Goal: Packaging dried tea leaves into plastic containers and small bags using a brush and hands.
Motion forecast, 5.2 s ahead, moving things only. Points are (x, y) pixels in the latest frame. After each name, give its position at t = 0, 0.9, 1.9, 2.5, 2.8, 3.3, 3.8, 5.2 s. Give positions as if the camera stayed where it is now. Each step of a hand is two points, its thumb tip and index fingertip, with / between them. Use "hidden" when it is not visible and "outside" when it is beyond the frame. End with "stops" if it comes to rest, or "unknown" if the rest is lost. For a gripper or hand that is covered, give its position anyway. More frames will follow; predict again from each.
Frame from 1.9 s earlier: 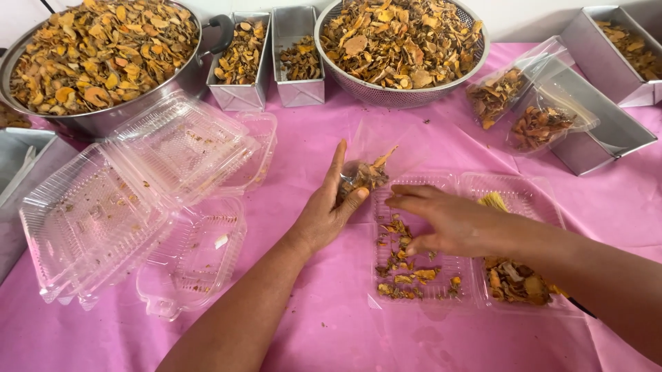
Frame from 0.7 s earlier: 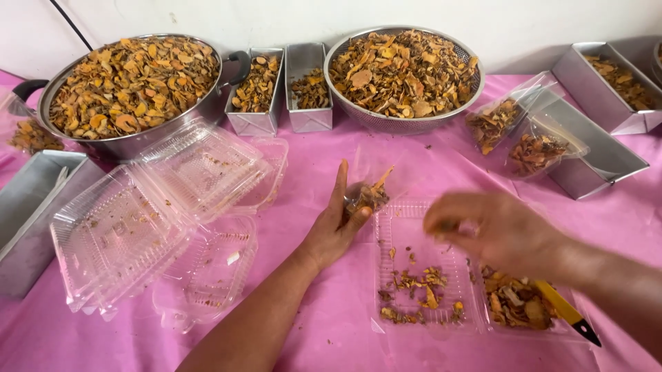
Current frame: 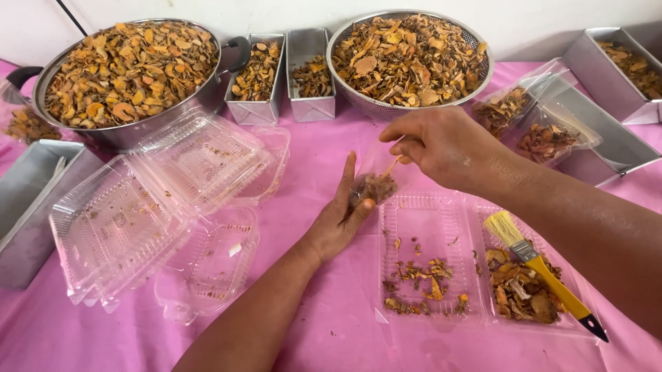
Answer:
clear clamshell container with dried slices: (476, 258) (467, 247) (471, 259) (471, 259) (471, 259) (471, 259) (466, 246) (470, 257)
left hand: (374, 198)/(353, 151) (369, 193)/(340, 148) (365, 194)/(333, 151) (359, 194)/(338, 152) (361, 195)/(346, 152) (357, 196)/(344, 152) stops
right hand: (396, 147)/(380, 141) (425, 263)/(412, 246) (443, 277)/(398, 272) (451, 212)/(432, 205) (401, 142)/(385, 133) (411, 139)/(395, 135) (423, 271)/(405, 243) (425, 248)/(412, 248)

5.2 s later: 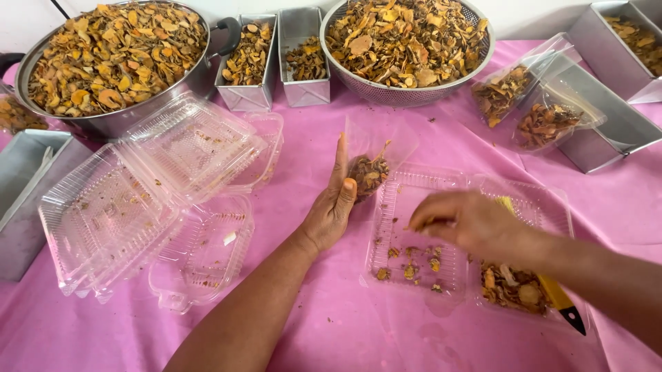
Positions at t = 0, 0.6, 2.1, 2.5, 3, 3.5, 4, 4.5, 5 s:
clear clamshell container with dried slices: (469, 241) (469, 241) (469, 241) (471, 232) (474, 217) stops
left hand: (348, 180)/(340, 138) (357, 176)/(359, 133) (350, 182)/(345, 140) (349, 182)/(343, 141) (347, 182)/(339, 139) (346, 177)/(341, 139) stops
right hand: (424, 233)/(411, 234) (381, 138)/(359, 133) (476, 243)/(475, 252) (485, 241)/(479, 245) (484, 214)/(476, 214) (410, 269)/(390, 264) (408, 238)/(399, 223) (430, 253)/(414, 253) (439, 159)/(432, 156)

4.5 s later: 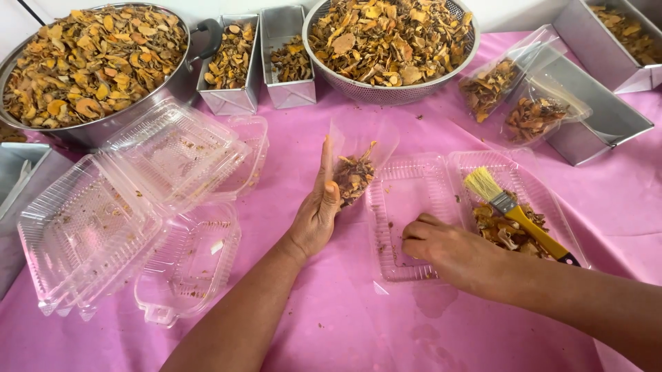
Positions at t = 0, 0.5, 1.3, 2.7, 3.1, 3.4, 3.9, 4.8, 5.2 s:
right hand: (421, 252)/(405, 253) (423, 159)/(415, 156) (397, 123)/(373, 102) (463, 258)/(452, 274) (425, 268)/(410, 258) (407, 260)/(391, 250) (449, 260)/(408, 259) (421, 221)/(407, 223) (387, 127)/(375, 122)

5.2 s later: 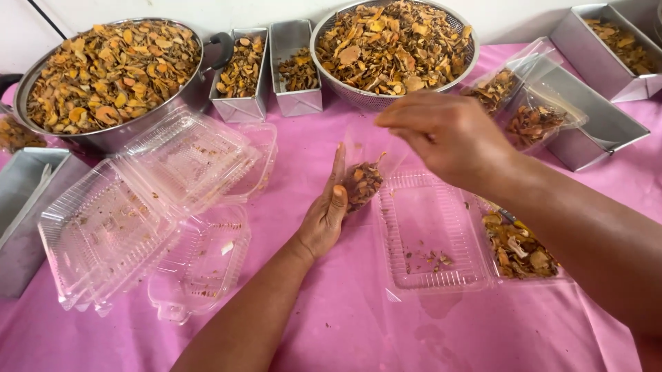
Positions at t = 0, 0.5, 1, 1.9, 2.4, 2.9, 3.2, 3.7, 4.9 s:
small clear plastic bag of dried slices: (366, 175) (367, 173) (367, 173) (364, 168) (425, 117) (522, 94) (483, 105) (472, 105) (472, 105)
clear clamshell container with dried slices: (474, 228) (474, 228) (474, 228) (474, 228) (474, 228) (474, 222) (456, 239) (431, 249) (424, 244)
yellow-handled brush: (525, 226) (525, 226) (525, 226) (525, 226) (525, 226) (525, 226) (525, 226) (525, 226) (498, 195)
left hand: (340, 182)/(343, 143) (339, 188)/(339, 148) (339, 185)/(343, 147) (349, 175)/(349, 132) (381, 227)/(383, 179) (484, 300)/(499, 255) (459, 296)/(462, 287) (434, 318)/(444, 299) (410, 318)/(433, 291)
right hand: (392, 133)/(381, 129) (472, 270)/(423, 265) (453, 265)/(434, 270) (389, 152)/(398, 151) (473, 68)/(474, 73) (545, 49)/(549, 68) (507, 63)/(503, 81) (496, 185)/(477, 195) (505, 210)/(485, 194)

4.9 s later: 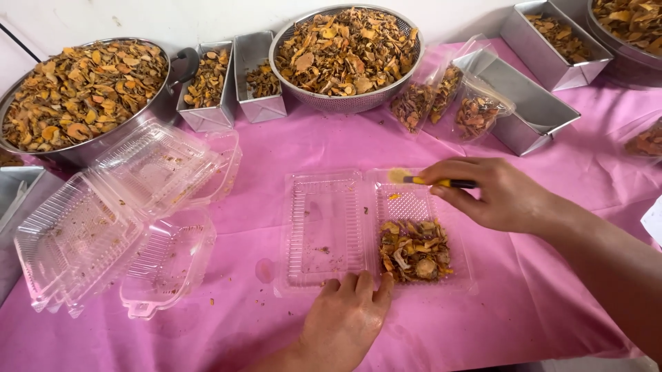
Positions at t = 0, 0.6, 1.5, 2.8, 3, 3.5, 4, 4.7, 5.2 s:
yellow-handled brush: (437, 181) (446, 222) (519, 193) (491, 203) (486, 207) (490, 201) (503, 192) (499, 166) (489, 172)
round dried slice: hidden hidden hidden hidden hidden (392, 235) (394, 221) (408, 192) hidden
left hand: (364, 301)/(384, 274) (358, 298)/(380, 268) (405, 262)/(415, 264) (394, 237)/(406, 190) (390, 243)/(403, 203) (380, 233)/(390, 241) (383, 210)/(399, 203) (403, 187)/(393, 155) (385, 186)/(395, 191)
right hand: (434, 193)/(418, 179) (452, 234)/(432, 225) (532, 188)/(499, 186) (505, 198)/(486, 194) (501, 203)/(480, 199) (505, 193)/(487, 191) (528, 180)/(507, 178) (542, 156)/(532, 155) (505, 150)/(503, 160)

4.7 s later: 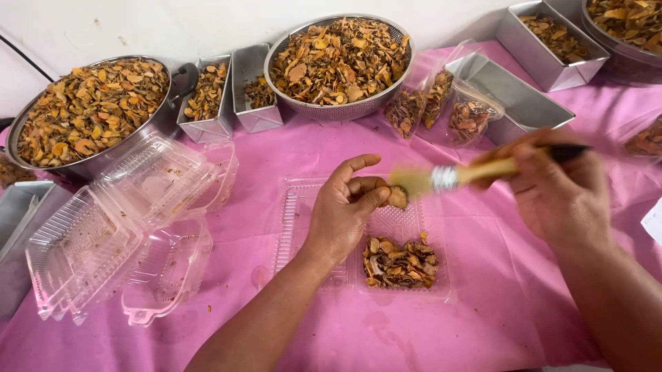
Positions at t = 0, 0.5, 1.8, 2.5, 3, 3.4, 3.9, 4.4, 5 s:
yellow-handled brush: (486, 169) (482, 174) (460, 219) (484, 189) (480, 175) (473, 183) (466, 188) (471, 186) (472, 212)
left hand: (391, 192)/(381, 161) (379, 191)/(388, 196) (383, 217)/(384, 212) (376, 191)/(375, 189) (380, 214)/(391, 220) (388, 269)/(398, 275) (392, 264)/(401, 271) (388, 231)/(397, 227) (390, 231)/(388, 230)
right hand: (524, 158)/(513, 158) (493, 153)/(491, 163) (473, 211)/(455, 208) (498, 180)/(487, 179) (490, 163)/(487, 165) (481, 172)/(473, 174) (470, 179)/(463, 180) (471, 179)/(466, 175) (486, 199)/(472, 200)

